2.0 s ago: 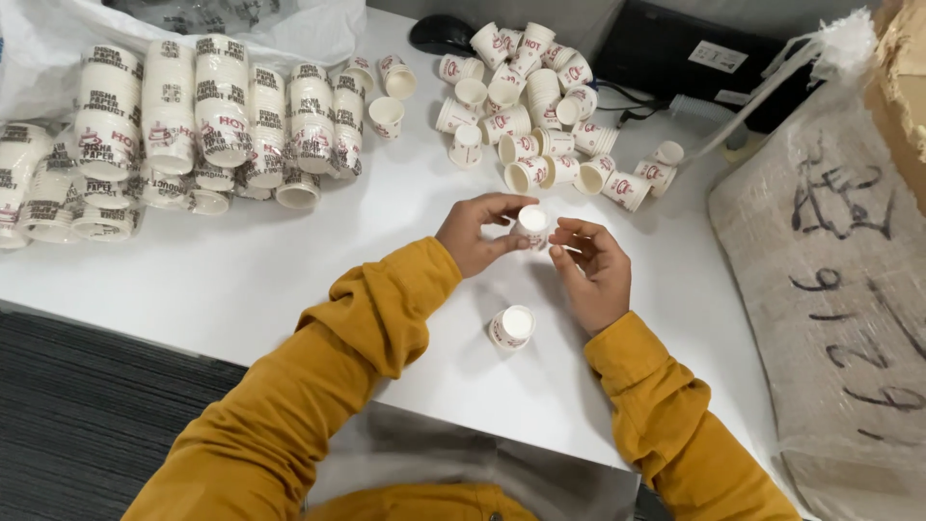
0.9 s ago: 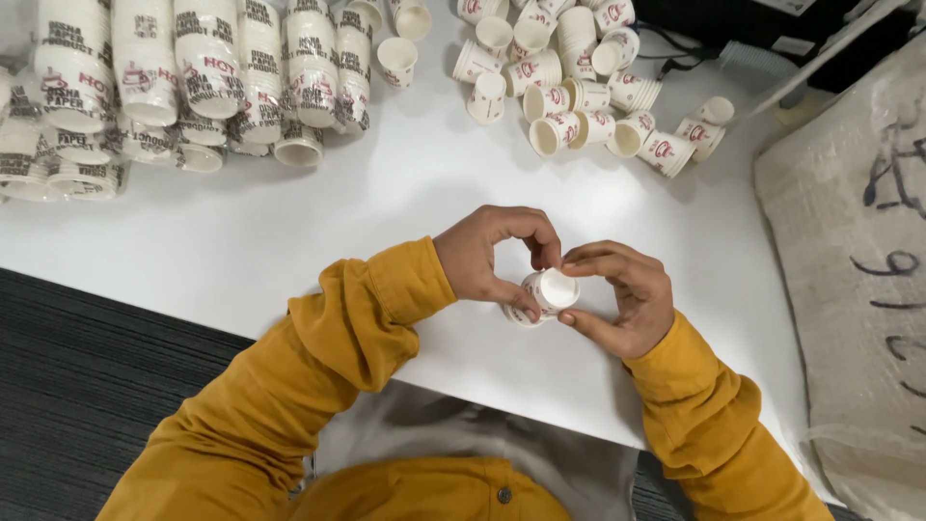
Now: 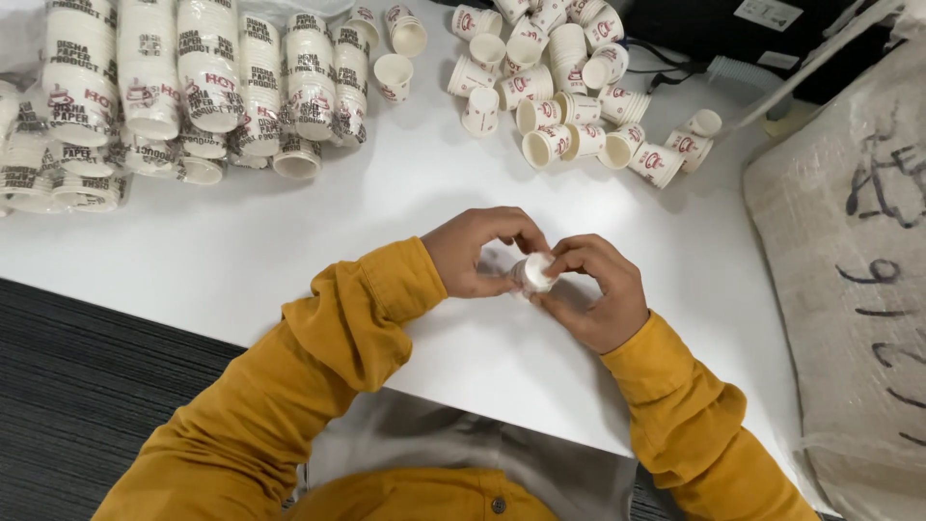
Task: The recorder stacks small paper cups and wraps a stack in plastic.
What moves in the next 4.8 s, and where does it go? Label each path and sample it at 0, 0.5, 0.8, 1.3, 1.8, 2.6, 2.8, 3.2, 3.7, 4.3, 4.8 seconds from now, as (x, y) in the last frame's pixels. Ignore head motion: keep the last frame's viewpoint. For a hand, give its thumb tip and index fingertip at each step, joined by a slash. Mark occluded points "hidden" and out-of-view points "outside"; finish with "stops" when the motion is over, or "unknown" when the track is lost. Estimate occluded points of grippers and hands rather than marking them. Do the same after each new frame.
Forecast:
small white paper cup: (546, 145) (546, 145) (564, 185) (622, 201) (562, 240) (559, 236) (551, 243) (540, 248) (534, 259) (534, 262) hidden
small white paper cup: hidden hidden (546, 186) (523, 153) (515, 153) (515, 153) (515, 153) (515, 153) (515, 153) (520, 167) (556, 235)
left hand: (516, 298)/(538, 264) (552, 181)/(548, 127) (547, 195)/(540, 159) (532, 187)/(519, 126) (542, 259)/(560, 210) (520, 298)/(539, 243) (528, 297)/(552, 206) (528, 255)/(551, 232) (513, 265)/(541, 248) (514, 188)/(528, 146) (531, 244)/(546, 217)
right hand: (534, 305)/(547, 277) (552, 227)/(565, 189) (564, 206)/(587, 172) (620, 206)/(639, 172) (565, 256)/(577, 223) (571, 249)/(584, 228) (563, 257)/(575, 232) (546, 266)/(564, 244) (530, 286)/(549, 264) (552, 228)/(562, 182) (572, 250)/(589, 224)

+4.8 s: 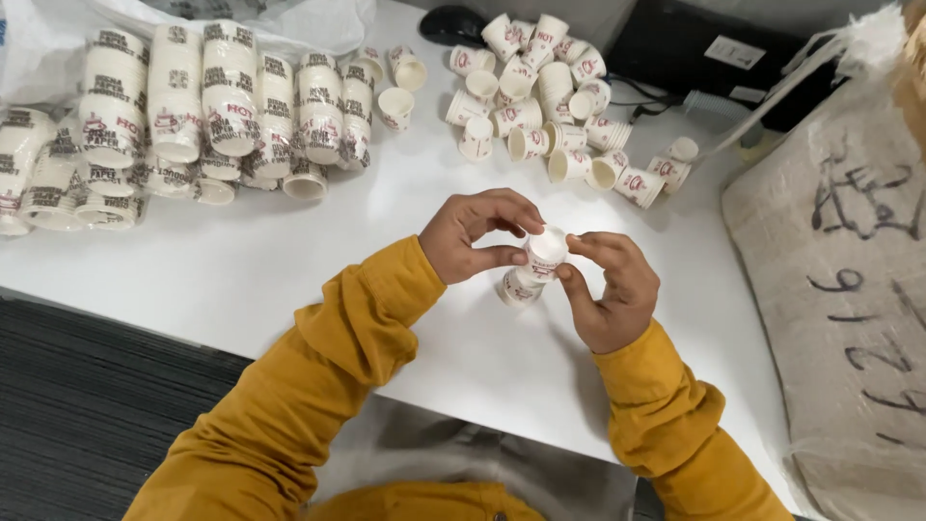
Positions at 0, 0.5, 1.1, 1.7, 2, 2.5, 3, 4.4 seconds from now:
small white paper cup: (544, 252) (534, 273) (520, 284) (520, 284) (520, 284) hidden hidden hidden
small white paper cup: (569, 165) (569, 165) (569, 165) (551, 181) (560, 221) (542, 245) (534, 269) (533, 286)
left hand: (521, 261)/(534, 235) (517, 283)/(530, 257) (519, 211)/(524, 172) (540, 203)/(539, 170) (530, 234)/(534, 216) (522, 264)/(533, 218) (516, 272)/(534, 250) (521, 328)/(540, 261)
right hand: (559, 266)/(574, 241) (547, 285)/(556, 259) (578, 221)/(599, 180) (562, 220)/(578, 183) (577, 231)/(595, 201) (562, 250)/(567, 226) (554, 278)/(555, 263) (540, 310)/(542, 287)

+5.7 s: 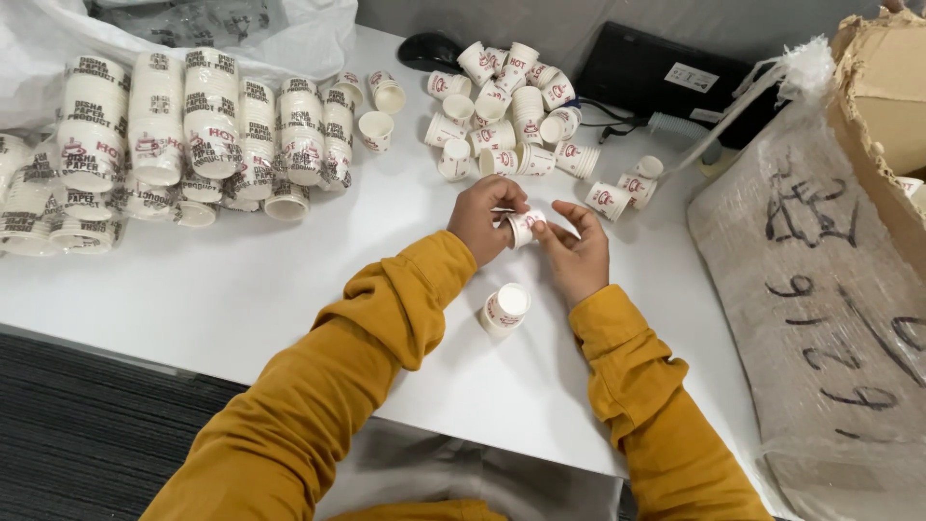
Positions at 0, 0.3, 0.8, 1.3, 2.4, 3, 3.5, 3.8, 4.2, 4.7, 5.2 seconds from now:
small white paper cup: (527, 227) (547, 212) (538, 209) (562, 199) (520, 299) (514, 301) (512, 303) (512, 303) (512, 303) hidden hidden
small white paper cup: (515, 230) (531, 214) (522, 211) (517, 206) (473, 184) (473, 184) (473, 185) (487, 213) (521, 232) (525, 288) (521, 300)
left hand: (526, 225)/(519, 205) (508, 207)/(502, 206) (514, 209)/(504, 198) (503, 206)/(501, 202) (500, 308)/(517, 277) (492, 314)/(507, 292) (472, 200)/(466, 155) (479, 221)/(491, 193) (512, 250)/(514, 204) (515, 302)/(531, 268) (506, 312)/(522, 281)
right hand: (540, 224)/(550, 211) (553, 217)/(566, 200) (561, 220)/(571, 206) (565, 216)/(584, 193) (537, 310)/(531, 275) (530, 325)/(525, 301) (540, 247)/(542, 220) (521, 259)/(521, 216) (538, 260)/(541, 227) (542, 303)/(545, 268) (539, 316)/(539, 285)

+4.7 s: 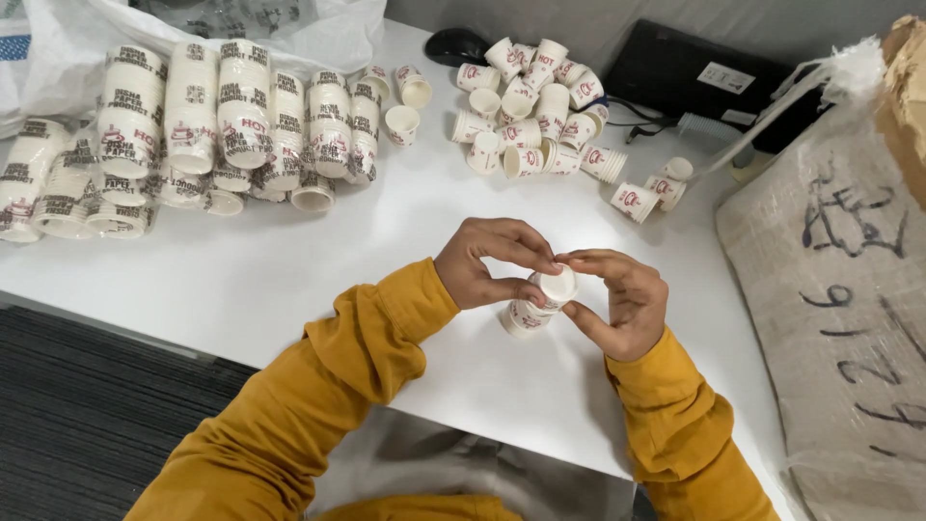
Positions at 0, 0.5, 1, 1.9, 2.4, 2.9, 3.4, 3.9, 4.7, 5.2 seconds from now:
small white paper cup: (550, 288) (545, 301) (541, 306) (535, 310) (535, 310) (535, 310) (535, 310) hidden hidden hidden
small white paper cup: hidden hidden hidden (591, 207) (548, 220) (530, 195) (550, 256) (548, 300) (539, 314) (539, 314)
small white paper cup: (634, 201) (634, 201) (634, 201) (608, 209) (564, 228) (595, 212) (592, 217) (592, 217) (592, 217) (573, 220)
left hand: (539, 302)/(556, 268) (529, 312)/(547, 282) (522, 320)/(535, 297) (538, 234)/(537, 203) (555, 234)/(558, 203) (533, 200)/(527, 163) (537, 282)/(550, 225) (536, 316)/(552, 275) (511, 331)/(524, 284) (558, 260)/(556, 209)
right hand: (565, 305)/(571, 269) (562, 318)/(564, 286) (558, 329)/(557, 310) (618, 216)/(628, 196) (559, 250)/(568, 213) (582, 231)/(619, 199) (563, 275)/(576, 240) (568, 317)/(567, 288) (593, 248)/(601, 213) (562, 237)/(575, 200)

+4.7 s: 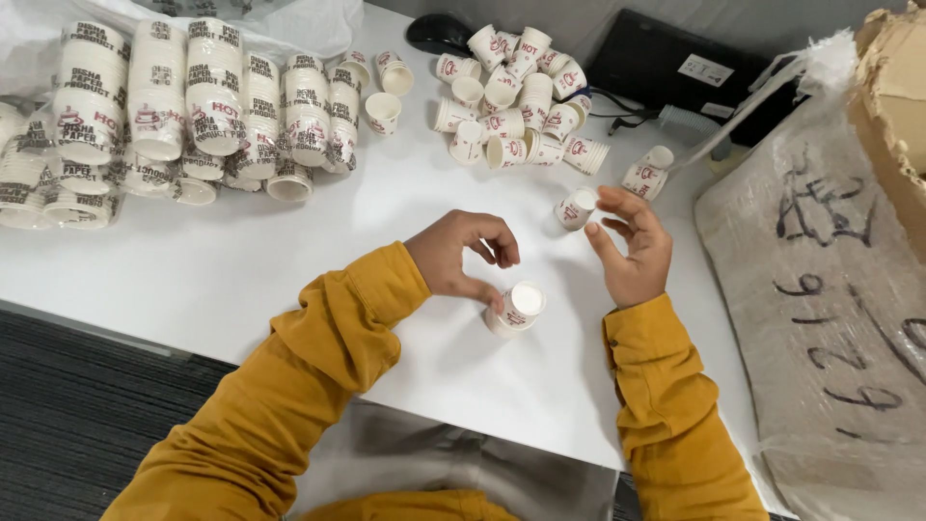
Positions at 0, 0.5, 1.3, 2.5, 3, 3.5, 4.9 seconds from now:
small white paper cup: (574, 208) (559, 209) (580, 197) (543, 296) (534, 303) (527, 306) hidden
small white paper cup: hidden (543, 214) (521, 200) (500, 194) (500, 194) (500, 194) (542, 280)
left hand: (497, 320)/(510, 272) (544, 249)/(543, 198) (521, 225)/(513, 192) (523, 308)/(537, 270) (514, 315)/(539, 279) (503, 325)/(535, 288) (523, 290)/(537, 252)
right hand: (579, 237)/(587, 202) (548, 226)/(562, 189) (574, 214)/(585, 185) (555, 309)/(557, 267) (545, 322)/(549, 282) (526, 338)/(524, 290) (560, 296)/(575, 265)

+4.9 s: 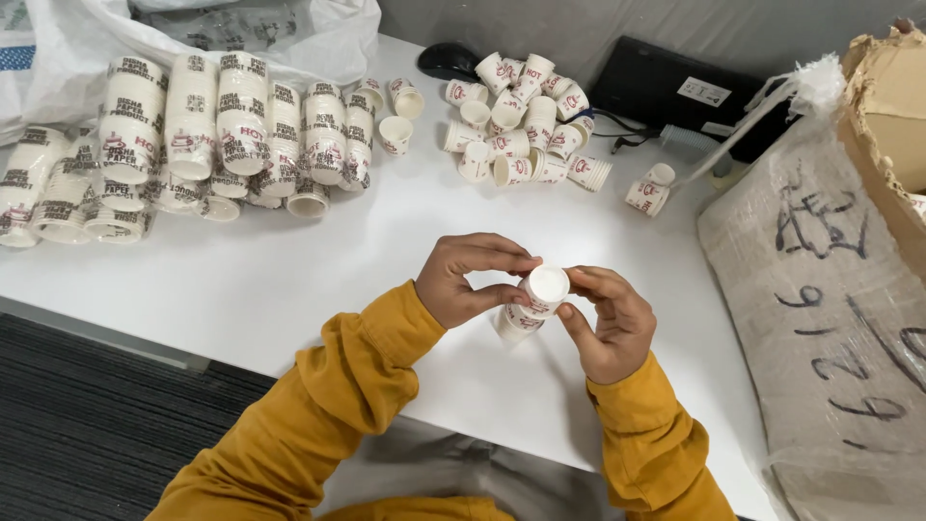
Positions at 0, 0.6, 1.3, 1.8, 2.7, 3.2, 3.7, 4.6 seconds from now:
small white paper cup: (543, 289) (532, 305) (525, 304) (525, 304) (525, 304) (525, 304) (525, 304) hidden
small white paper cup: (475, 161) (475, 161) (467, 163) (491, 168) (545, 209) (547, 216) (587, 211) (557, 273)
small white paper cup: hidden hidden hidden hidden (528, 215) (527, 219) (482, 187) (465, 190)
left hand: (524, 300)/(536, 263) (521, 314)/(535, 286) (479, 187)/(462, 144) (485, 178)/(475, 159) (529, 221)/(526, 197) (519, 209)/(522, 199) (465, 183)/(467, 178) (541, 289)/(554, 246)
right hand: (560, 305)/(574, 274) (551, 318)/(557, 293) (528, 241)/(531, 215) (529, 235)/(535, 205) (545, 221)/(557, 199) (546, 223)/(564, 188) (586, 214)/(606, 186) (576, 286)/(581, 243)

